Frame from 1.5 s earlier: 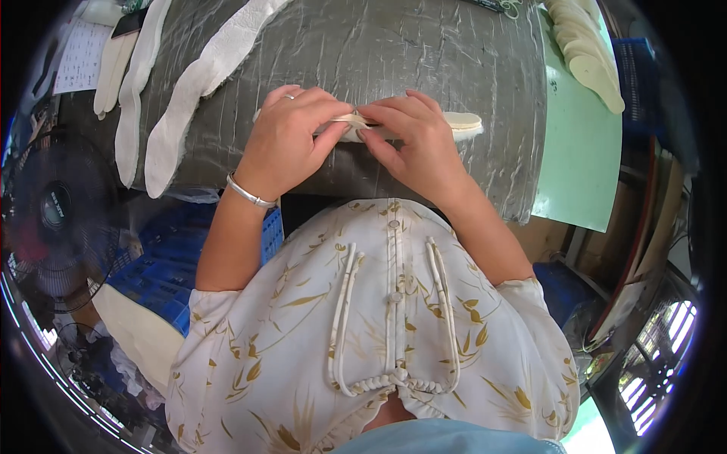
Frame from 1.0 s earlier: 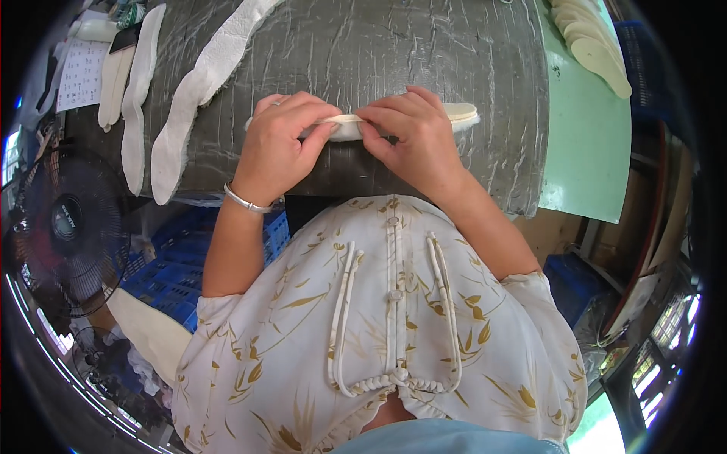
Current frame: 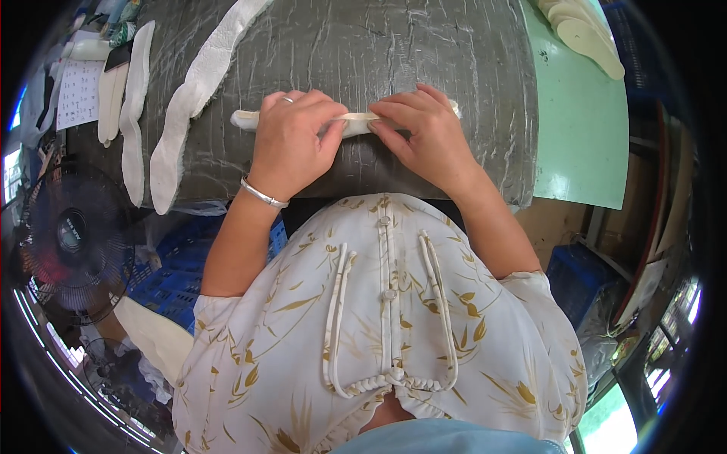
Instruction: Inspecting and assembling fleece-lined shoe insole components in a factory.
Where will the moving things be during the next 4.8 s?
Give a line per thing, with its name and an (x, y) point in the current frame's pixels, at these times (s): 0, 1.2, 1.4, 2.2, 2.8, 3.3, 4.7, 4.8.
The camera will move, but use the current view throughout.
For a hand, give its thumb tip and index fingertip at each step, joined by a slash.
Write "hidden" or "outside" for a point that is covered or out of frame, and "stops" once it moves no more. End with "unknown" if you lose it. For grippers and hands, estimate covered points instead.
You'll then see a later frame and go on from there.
cream insole with white fleece lining: (353, 123) (348, 111) (348, 109) (354, 108) (354, 109) (358, 110) (367, 119) (366, 120)
left hand: (341, 124)/(342, 118) (399, 116)/(396, 106) (399, 111)/(393, 102) (405, 108)/(406, 99) (416, 110)/(415, 100) (420, 111)/(419, 104) (431, 95)/(418, 99) (429, 96)/(416, 97)
right hand: (379, 126)/(376, 112) (429, 121)/(433, 113) (430, 115)/(434, 110) (433, 107)/(440, 99) (441, 115)/(445, 109) (442, 109)/(444, 87) (442, 118)/(446, 108) (441, 119)/(446, 110)

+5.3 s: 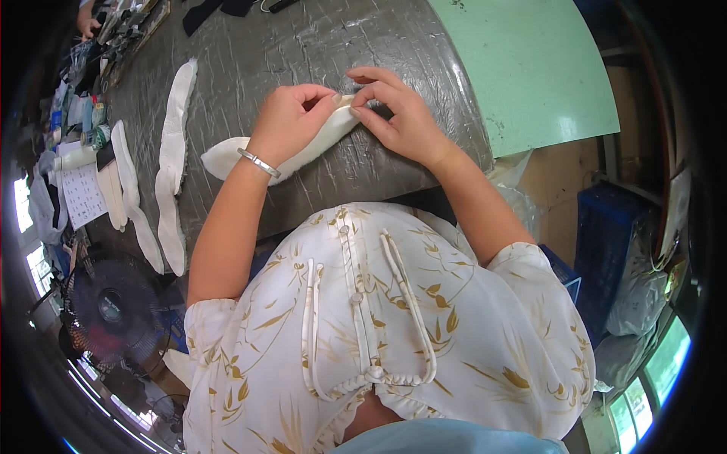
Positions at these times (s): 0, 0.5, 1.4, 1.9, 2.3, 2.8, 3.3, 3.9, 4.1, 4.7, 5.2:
cream insole with white fleece lining: (298, 150) (293, 149) (296, 150) (283, 157) (277, 156) (275, 157) (286, 156) (292, 108) (295, 103) (281, 128) (320, 132)
left hand: (335, 101)/(334, 101) (335, 116)/(333, 108) (330, 126)/(329, 116) (317, 136)/(318, 121) (309, 131)/(313, 119) (352, 147)/(338, 112) (284, 162)/(257, 128) (253, 132)/(246, 122) (262, 127)/(256, 115) (278, 144)/(264, 126) (260, 146)/(252, 125)
right hand: (357, 112)/(360, 106) (356, 109)/(359, 103) (356, 115)/(359, 109) (340, 131)/(324, 119) (347, 125)/(332, 117) (374, 127)/(365, 120) (340, 198)/(316, 152) (349, 97)/(347, 84) (352, 122)/(347, 80) (318, 131)/(308, 117) (360, 126)/(356, 106)

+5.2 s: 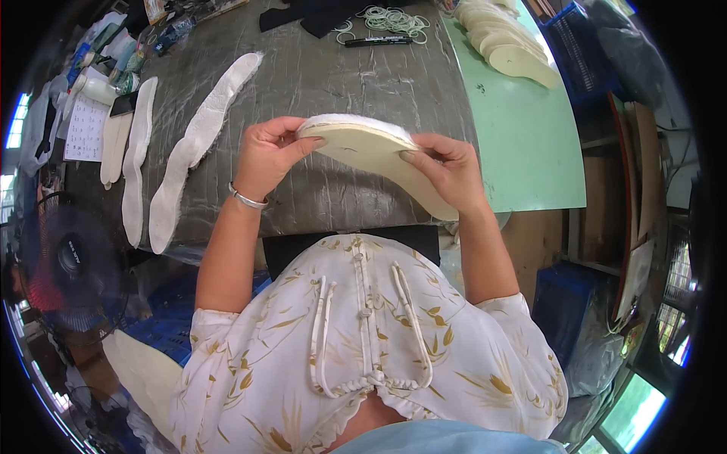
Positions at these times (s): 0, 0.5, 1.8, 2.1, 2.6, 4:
cream insole with white fleece lining: (373, 151) (405, 155) (370, 159) (368, 163) (368, 171) (400, 172)
left hand: (319, 144)/(318, 125) (367, 149)/(373, 124) (343, 143)/(353, 141) (351, 151)/(356, 152) (352, 149)/(354, 151) (354, 158)/(357, 162)
right hand: (405, 156)/(403, 141) (429, 160)/(435, 119) (390, 162)/(383, 154) (391, 170)/(381, 164) (383, 170)/(373, 149) (369, 194)/(358, 179)

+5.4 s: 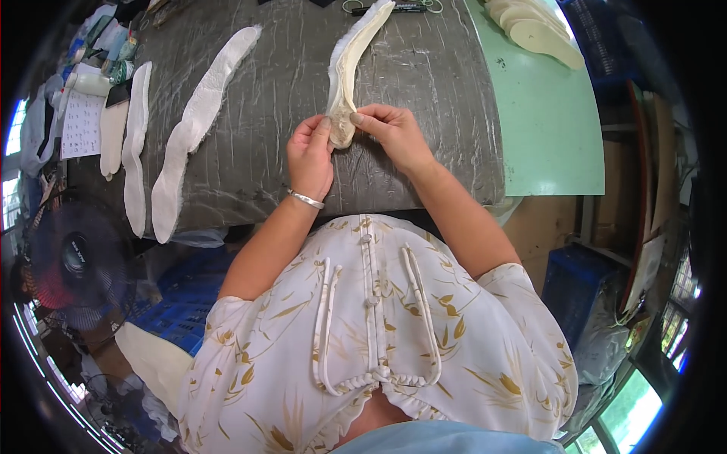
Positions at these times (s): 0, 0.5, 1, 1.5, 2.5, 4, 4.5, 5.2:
cream insole with white fleece lining: (346, 70) (336, 68) (329, 72) (328, 70) (342, 70) (380, 80) (374, 79) (336, 85)
left hand: (321, 122)/(328, 117) (317, 117)/(323, 112) (314, 112)/(319, 111) (316, 118)/(323, 112) (336, 133)/(334, 119) (343, 130)/(354, 113) (352, 143)/(351, 119) (338, 131)/(344, 136)
right hand: (355, 118)/(348, 119) (347, 118)/(344, 121) (348, 114)/(342, 116) (347, 114)/(344, 118) (359, 112)/(354, 107) (379, 129)/(380, 137) (367, 133)/(369, 140) (356, 145)/(357, 147)

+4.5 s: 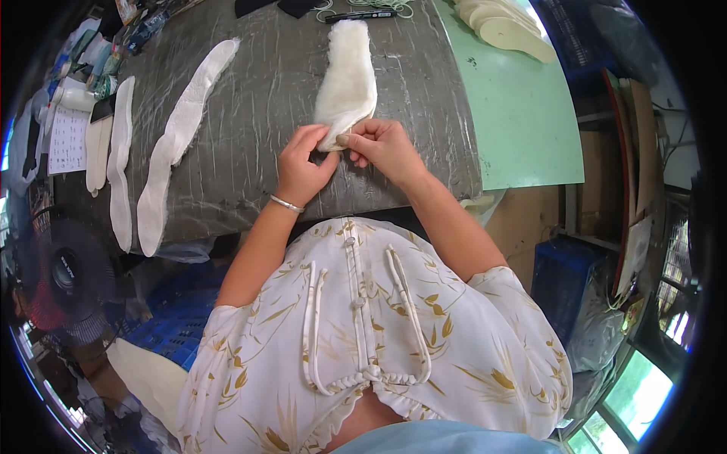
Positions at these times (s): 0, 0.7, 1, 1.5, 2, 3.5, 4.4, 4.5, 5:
cream insole with white fleece lining: (348, 85) (311, 93) (316, 92) (326, 85) (297, 91) (306, 74) (307, 70) (301, 69) (312, 68)
small translucent scrap of film: hidden hidden hidden hidden hidden hidden (329, 147) (348, 159) (536, 245)
left hand: (329, 148)/(327, 125) (315, 137)/(321, 141) (315, 135)/(322, 137) (325, 145)/(325, 139) (310, 139)/(318, 135) (326, 116)/(332, 128) (293, 97)/(310, 103) (288, 92)/(303, 102) (298, 84)/(314, 95)
right hand: (343, 137)/(345, 144) (332, 150)/(333, 152) (333, 144)/(335, 146) (336, 147)/(343, 143) (327, 151)/(329, 146) (335, 141)/(354, 138) (340, 157)/(351, 164) (363, 160)/(369, 168) (536, 245)/(534, 256)

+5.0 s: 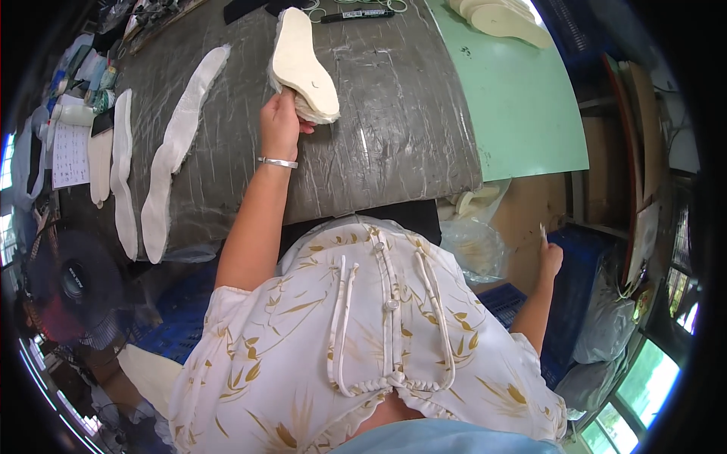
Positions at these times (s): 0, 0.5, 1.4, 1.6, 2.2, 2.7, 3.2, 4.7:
cream insole with white fleece lining: (302, 68) (303, 78) (313, 76) (271, 71) (276, 75) (277, 77) (266, 80) (302, 93)
left hand: (290, 86)/(306, 95) (305, 77)/(321, 99) (310, 89)/(310, 107) (275, 74)/(281, 94) (289, 81)/(299, 101) (287, 86)/(297, 102) (259, 88)/(278, 97) (315, 135)/(315, 124)
right hand: (542, 235)/(542, 246) (376, 137)/(368, 111) (347, 157)/(350, 155) (360, 152)/(362, 155) (334, 118)/(337, 114) (373, 147)/(371, 151) (553, 240)/(545, 255) (331, 109)/(326, 114)

